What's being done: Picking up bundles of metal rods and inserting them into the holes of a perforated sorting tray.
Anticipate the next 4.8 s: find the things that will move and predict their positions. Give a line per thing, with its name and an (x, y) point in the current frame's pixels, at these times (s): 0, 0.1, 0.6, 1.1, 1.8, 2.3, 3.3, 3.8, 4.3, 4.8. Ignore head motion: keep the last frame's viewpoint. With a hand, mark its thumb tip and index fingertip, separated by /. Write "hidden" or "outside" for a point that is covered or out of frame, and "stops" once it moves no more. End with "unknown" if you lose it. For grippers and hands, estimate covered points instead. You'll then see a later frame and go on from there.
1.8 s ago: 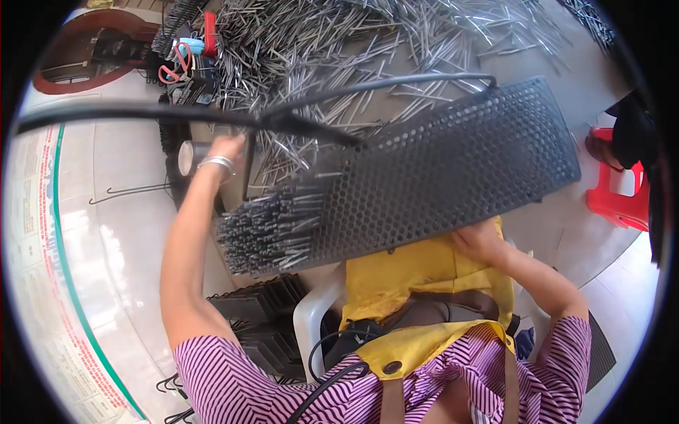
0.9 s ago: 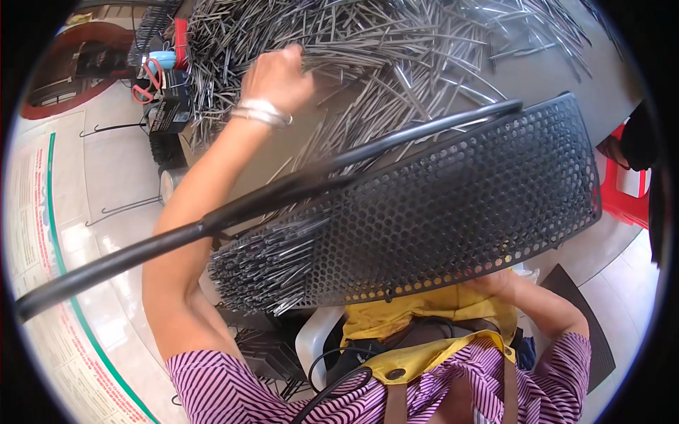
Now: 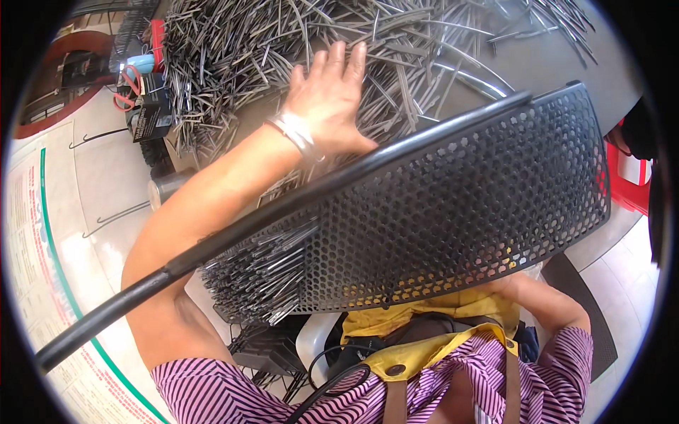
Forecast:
bundle of metal rods: hidden hidden (341, 55) (249, 32) (216, 81) (101, 167) (318, 345) (366, 344) (376, 332) (387, 350)
left hand: (373, 146)/(361, 42) (367, 133)/(362, 39) (309, 60)/(321, 40) (270, 20)/(257, 10) (207, 41)/(209, 49) (70, 148)/(74, 157) (301, 339)/(308, 342) (385, 348)/(384, 334) (397, 337)/(392, 319) (408, 355)/(407, 343)
right hand: (457, 271)/(443, 254) (457, 273)/(445, 252) (455, 276)/(443, 252) (456, 272)/(443, 254) (466, 256)/(455, 244) (455, 245)/(462, 245) (387, 371)/(384, 350) (412, 361)/(413, 357) (398, 345)/(413, 336) (342, 355)/(326, 339)

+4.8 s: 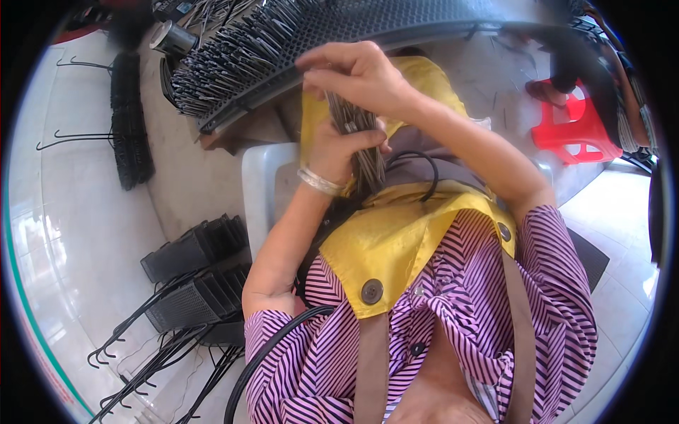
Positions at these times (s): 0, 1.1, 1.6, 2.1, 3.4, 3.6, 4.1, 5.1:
bundle of metal rods: (355, 136) (342, 130) (342, 135) (343, 137) (347, 121) (355, 107) (372, 109) (365, 116)
small bunch of metal rods: hidden hidden hidden (375, 130) (370, 25) (362, 2) outside outside
left hand: (381, 133)/(377, 119) (366, 130)/(362, 119) (370, 142)/(368, 126) (369, 142)/(367, 124) (370, 122)/(368, 121) (380, 105)/(379, 108) (394, 112)/(392, 115) (393, 121)/(390, 124)
right hand: (311, 82)/(299, 58) (360, 123)/(356, 118) (363, 124)/(361, 120) (371, 123)/(373, 122) (391, 5)/(387, 1) outside outside outside

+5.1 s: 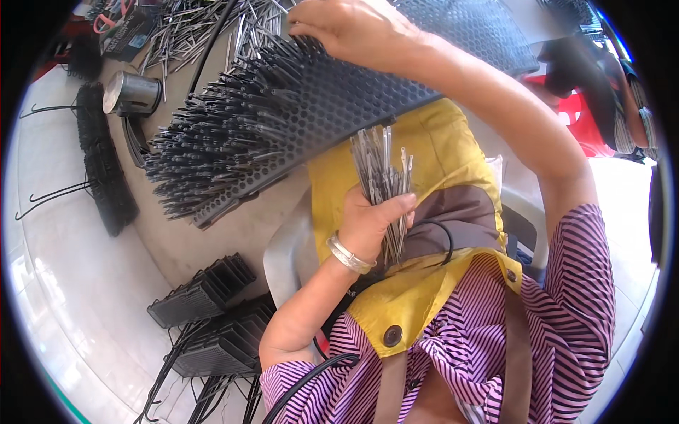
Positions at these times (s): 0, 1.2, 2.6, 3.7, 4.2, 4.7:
bundle of metal rods: (382, 191) (371, 182) (370, 188) (360, 179) (370, 186) (366, 186)
small bunch of metal rods: hidden (409, 149) (323, 44) hidden hidden hidden
small bunch of metal rods: hidden hidden hidden (397, 166) (412, 152) (414, 134)
left hand: (412, 198)/(408, 199) (409, 190)/(407, 184) (404, 196)/(398, 180) (394, 185)/(392, 170) (402, 185)/(404, 175) (402, 186)/(402, 184)
right hand: (316, 27)/(320, 26) (410, 123)/(405, 126) (341, 23)/(349, 14) (397, 154)/(393, 147) (417, 123)/(413, 129) (426, 96)/(416, 91)

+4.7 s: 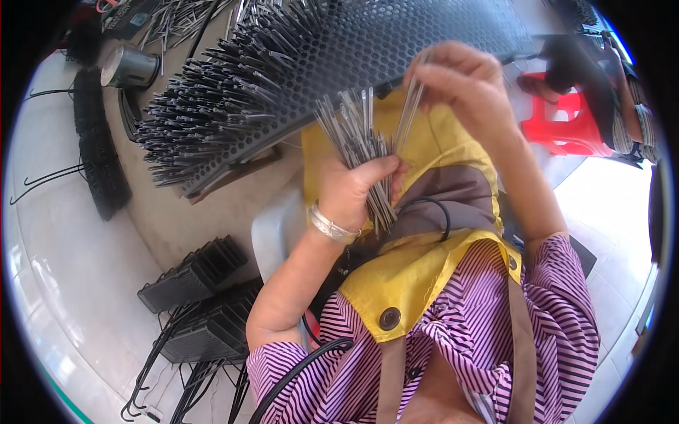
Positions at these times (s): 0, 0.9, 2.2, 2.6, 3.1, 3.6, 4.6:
small bunch of metal rods: (411, 106) (311, 15) hidden hidden hidden hidden hidden
small bunch of metal rods: hidden hidden (394, 74) (344, 17) (315, 14) (302, 24) hidden
left hand: (397, 159)/(397, 157) (398, 163)/(395, 157) (399, 162)/(396, 151) (398, 161)/(397, 156) (398, 165)/(395, 153) (398, 161)/(396, 153) (395, 158)/(394, 138)
right hand: (423, 69)/(413, 65) (314, 5)/outside (416, 34)/(406, 38) outside (320, 6)/outside (313, 17)/(331, 14) (393, 79)/(386, 78)

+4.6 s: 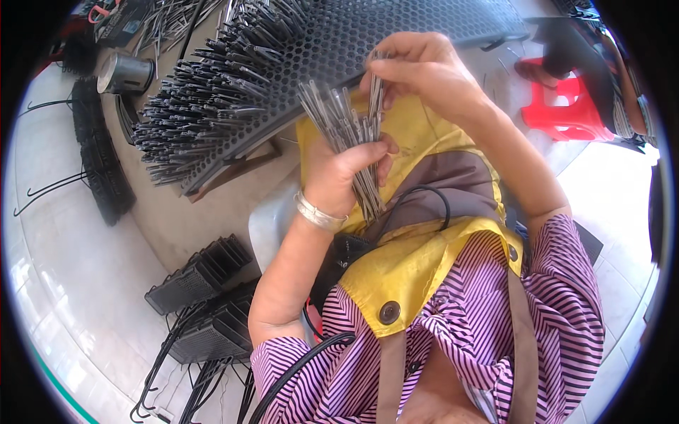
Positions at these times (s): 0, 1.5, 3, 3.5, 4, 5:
small bunch of metal rods: (376, 95) (303, 15) (270, 32) (267, 31) (269, 26) hidden
right hand: (375, 67)/(369, 67) (318, 4)/outside (276, 18)/(283, 14) (268, 22)/(265, 9) (269, 21)/(266, 14) (373, 14)/(366, 19)

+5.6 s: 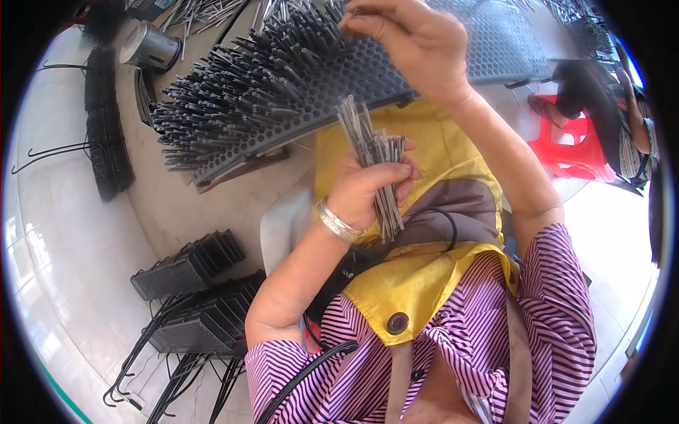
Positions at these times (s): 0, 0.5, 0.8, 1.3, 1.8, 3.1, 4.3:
bundle of metal rods: (377, 164) (377, 165) (379, 167) (383, 170) (384, 168) (382, 169) (390, 172)
small bunch of metal rods: (346, 37) (325, 45) hidden hidden hidden hidden hidden
small bunch of metal rods: hidden hidden hidden hidden (374, 128) (352, 50) (317, 68)
left hand: (405, 169)/(408, 145) (407, 172)/(410, 147) (407, 171)/(412, 149) (411, 179)/(419, 152) (413, 179)/(416, 155) (409, 169)/(411, 155) (415, 172)/(417, 156)
right hand: (361, 17)/(360, 6) (335, 38)/(342, 32) (338, 44)/(339, 36) (339, 52)/(348, 46) (373, 114)/(371, 116) (380, 21)/(370, 18) (318, 60)/(320, 48)

